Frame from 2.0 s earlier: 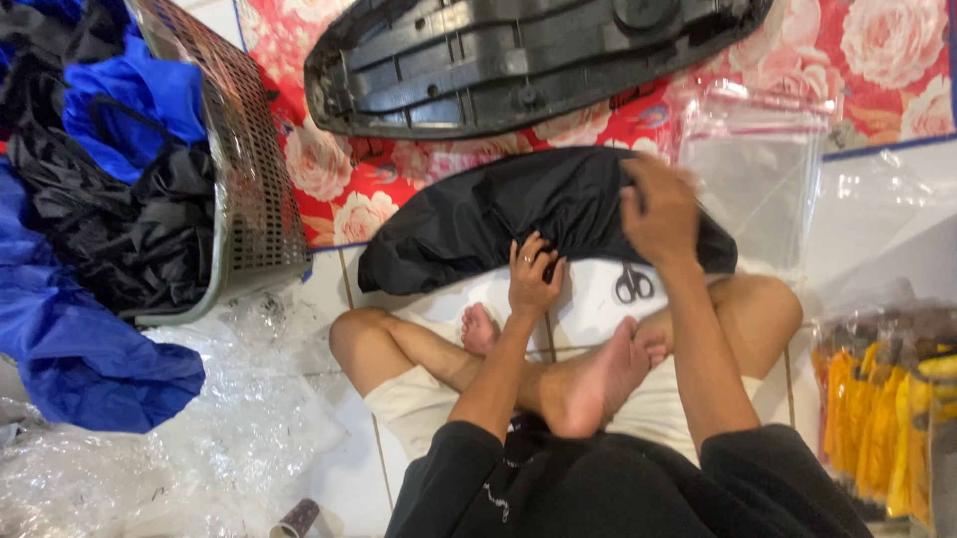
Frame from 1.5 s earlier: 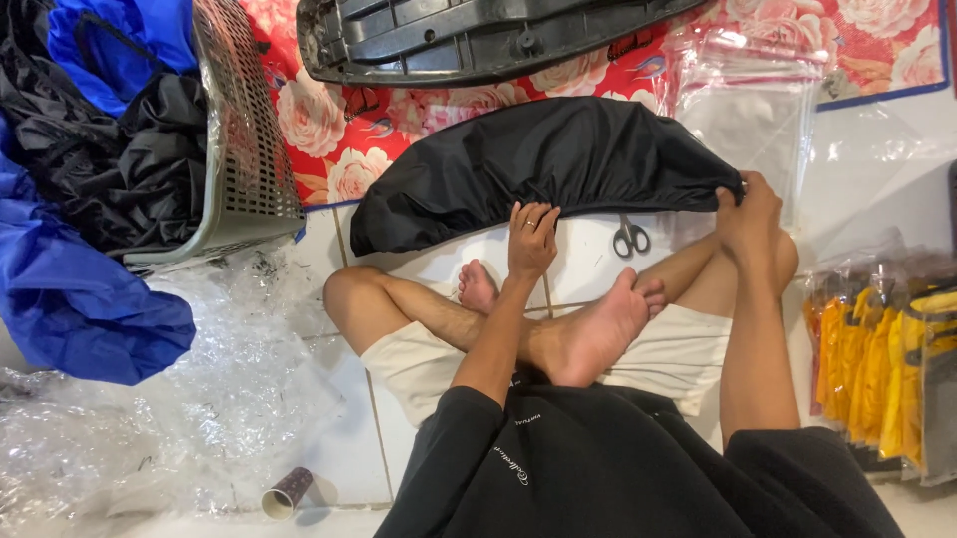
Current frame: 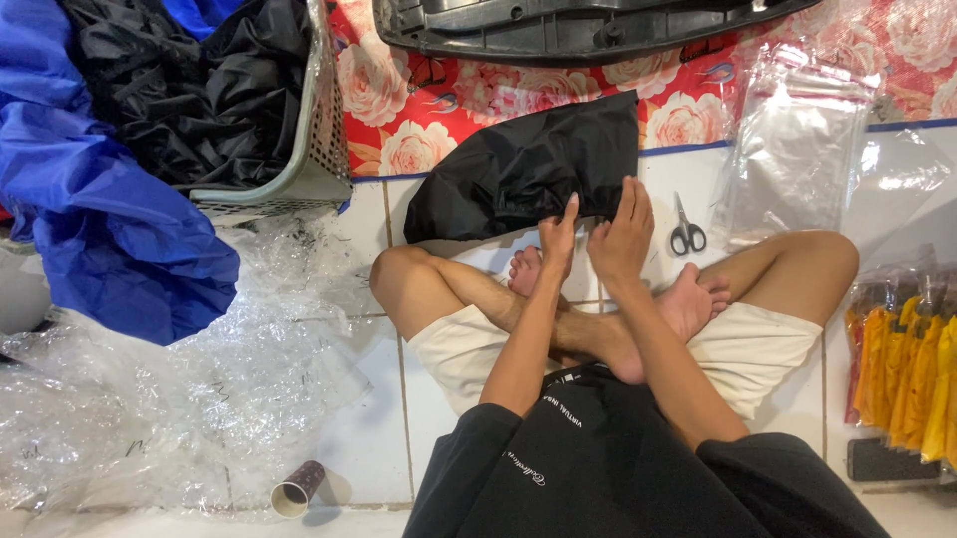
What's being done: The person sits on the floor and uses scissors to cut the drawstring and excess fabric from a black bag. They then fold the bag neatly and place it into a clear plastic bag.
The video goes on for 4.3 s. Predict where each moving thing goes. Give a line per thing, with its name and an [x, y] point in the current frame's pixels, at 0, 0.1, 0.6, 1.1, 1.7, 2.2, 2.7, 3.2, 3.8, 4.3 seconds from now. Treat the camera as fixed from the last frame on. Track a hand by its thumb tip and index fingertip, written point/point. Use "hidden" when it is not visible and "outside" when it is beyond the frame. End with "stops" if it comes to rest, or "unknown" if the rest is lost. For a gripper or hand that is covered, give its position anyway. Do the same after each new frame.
left hand: [576, 199]/[566, 190] [577, 205]/[565, 200] [537, 185]/[516, 186] [509, 194]/[505, 213] [600, 171]/[588, 127] [573, 185]/[551, 137] [533, 226]/[554, 192] [529, 205]/[530, 194] [523, 200]/[508, 163] [523, 213]/[500, 164]
right hand: [609, 223]/[627, 176] [613, 232]/[621, 174] [609, 231]/[611, 175] [610, 228]/[614, 174] [608, 230]/[617, 177] [610, 229]/[615, 176] [624, 224]/[621, 175] [620, 216]/[613, 194] [575, 133]/[593, 98] [581, 130]/[603, 92]

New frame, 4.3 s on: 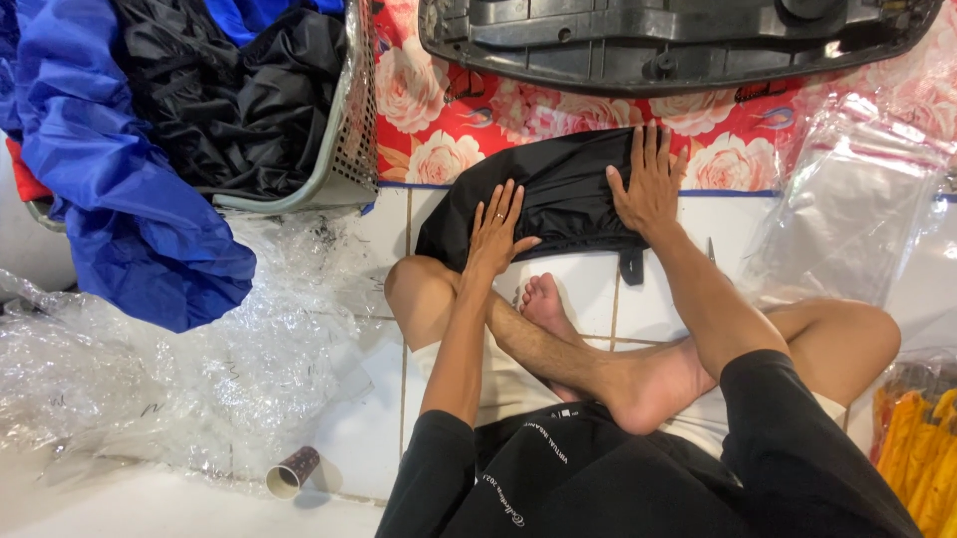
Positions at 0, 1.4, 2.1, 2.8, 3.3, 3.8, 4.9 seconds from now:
black fabric cover: [543, 197] [546, 203] [557, 201] [552, 197] [551, 197] [547, 194] [539, 178]
left hand: [538, 240]/[520, 188] [451, 236]/[424, 238] [437, 238]/[411, 226] [409, 246]/[394, 229] [403, 230]/[391, 216] [409, 217]/[404, 216] [430, 217]/[398, 192]
right hand: [608, 166]/[638, 128] [587, 188]/[624, 148] [506, 259]/[505, 221] [515, 252]/[494, 233] [458, 263]/[450, 225] [471, 248]/[456, 219] [498, 158]/[500, 131]

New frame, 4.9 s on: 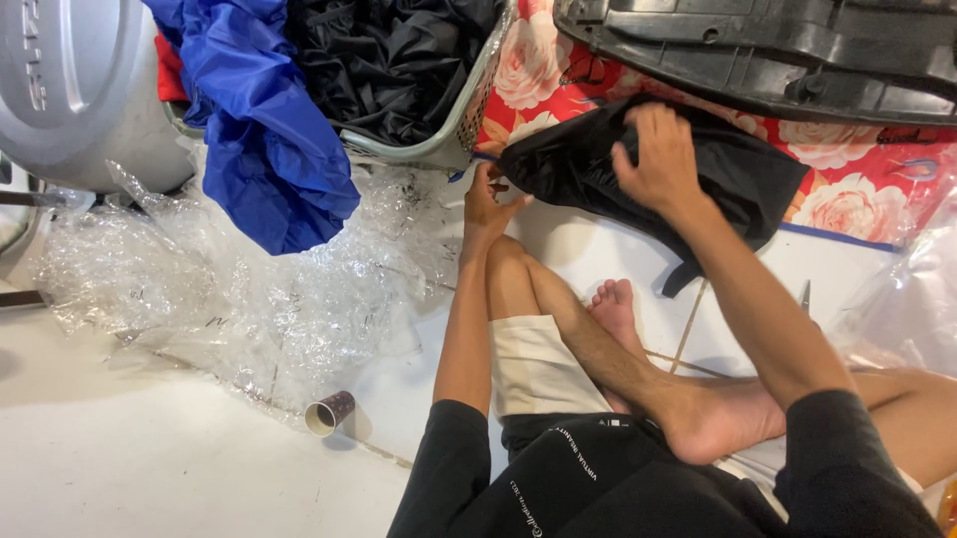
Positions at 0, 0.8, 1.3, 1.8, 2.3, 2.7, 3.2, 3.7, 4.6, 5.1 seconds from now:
black fabric cover: [655, 176] [663, 168] [656, 173] [659, 174] [682, 177] [674, 188] [662, 193] [662, 203] stops
left hand: [530, 193]/[502, 162] [547, 175]/[526, 162] [549, 180]/[517, 163] [545, 174]/[521, 154] [590, 185]/[593, 182] [600, 191]/[592, 179] [539, 179]/[553, 171] [533, 187]/[520, 179] [593, 234]/[595, 223] [582, 239]/[588, 232]
right hand: [616, 147]/[627, 120] [615, 188]/[618, 171] [601, 204]/[606, 190] [595, 213]/[600, 196] [648, 183]/[647, 172] [631, 216]/[634, 200] [619, 241]/[616, 233] [612, 256]/[606, 245] [703, 285]/[735, 256] [639, 222]/[661, 187]

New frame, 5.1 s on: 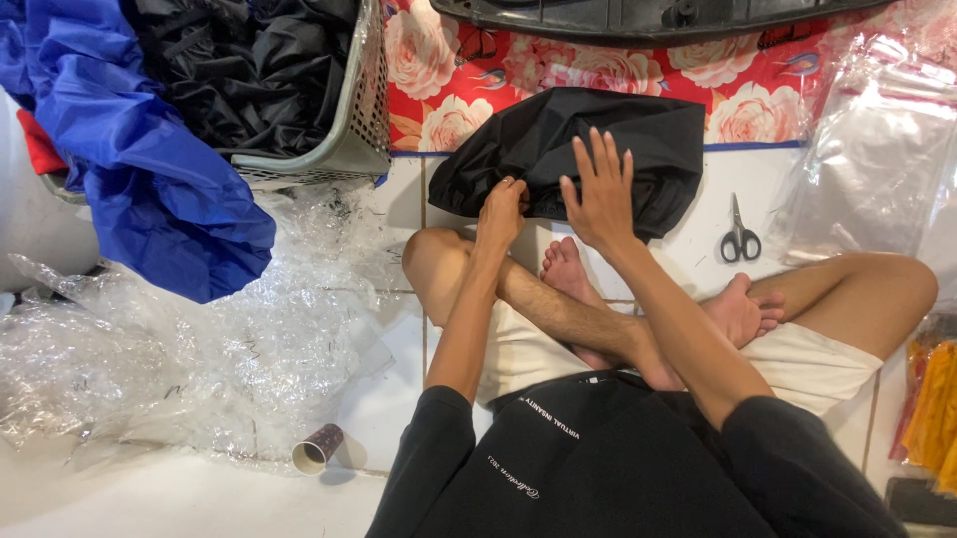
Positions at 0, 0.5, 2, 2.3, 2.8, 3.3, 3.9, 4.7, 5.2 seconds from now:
black fabric cover: [576, 158] [577, 156] [586, 162] [588, 160] [611, 161] [615, 158] [614, 156] [615, 171] [620, 173]
left hand: [519, 210]/[521, 202] [562, 203]/[565, 164] [471, 194]/[437, 181] [462, 178]/[440, 175] [556, 199]/[553, 169] [549, 212]/[566, 212] [560, 212]/[562, 224] [530, 164]/[518, 150] [516, 165]/[515, 154]
right hand: [563, 179]/[575, 140] [565, 179]/[579, 140] [544, 194]/[582, 144] [518, 201]/[578, 146] [564, 197]/[581, 145] [577, 223]/[577, 159] [544, 95]/[541, 82] [617, 79]/[616, 70] [646, 63]/[659, 71]

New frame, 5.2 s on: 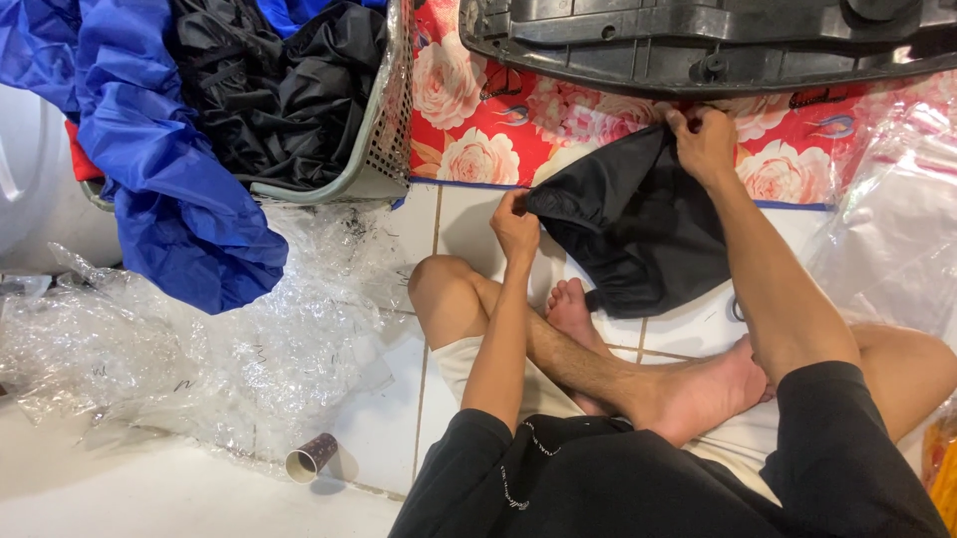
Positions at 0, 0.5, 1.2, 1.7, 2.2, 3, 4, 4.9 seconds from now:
black fabric cover: [636, 218] [638, 225] [647, 222] [644, 223] [646, 223] [643, 224] [656, 225] [655, 227]
left hand: [531, 202]/[531, 192] [542, 198]/[534, 193] [543, 200]/[540, 185] [541, 205]/[539, 183] [548, 224]/[550, 183] [558, 192]/[531, 181] [624, 248]/[586, 178] [610, 223]/[587, 179]
right hand: [670, 112]/[683, 120] [623, 172]/[640, 159] [602, 230]/[601, 222] [584, 238]/[585, 232] [579, 253]/[575, 236] [590, 250]/[585, 237] [704, 116]/[696, 138] [733, 140]/[736, 121]

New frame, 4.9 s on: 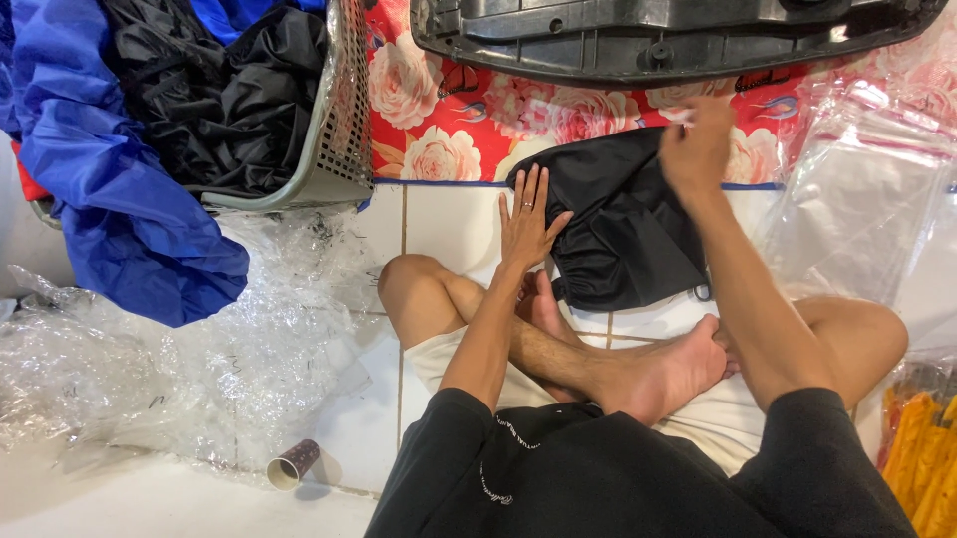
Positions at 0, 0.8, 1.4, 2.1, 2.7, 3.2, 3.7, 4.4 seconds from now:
black fabric cover: [613, 214] [616, 212] [620, 225] [634, 236] [637, 262] [647, 268] [610, 201] [604, 199]
left hand: [570, 212]/[545, 170] [569, 224]/[542, 222] [574, 235]/[574, 223] [583, 244]/[576, 222] [565, 222]/[545, 238] [583, 253]/[579, 252] [532, 220]/[536, 211] [527, 213]/[528, 215]
right hand: [682, 125]/[683, 105] [595, 191]/[579, 153] [585, 187]/[593, 146] [621, 219]/[596, 194] [611, 257]/[596, 249] [601, 344]/[606, 309] [597, 259]/[591, 253] [678, 199]/[663, 199]

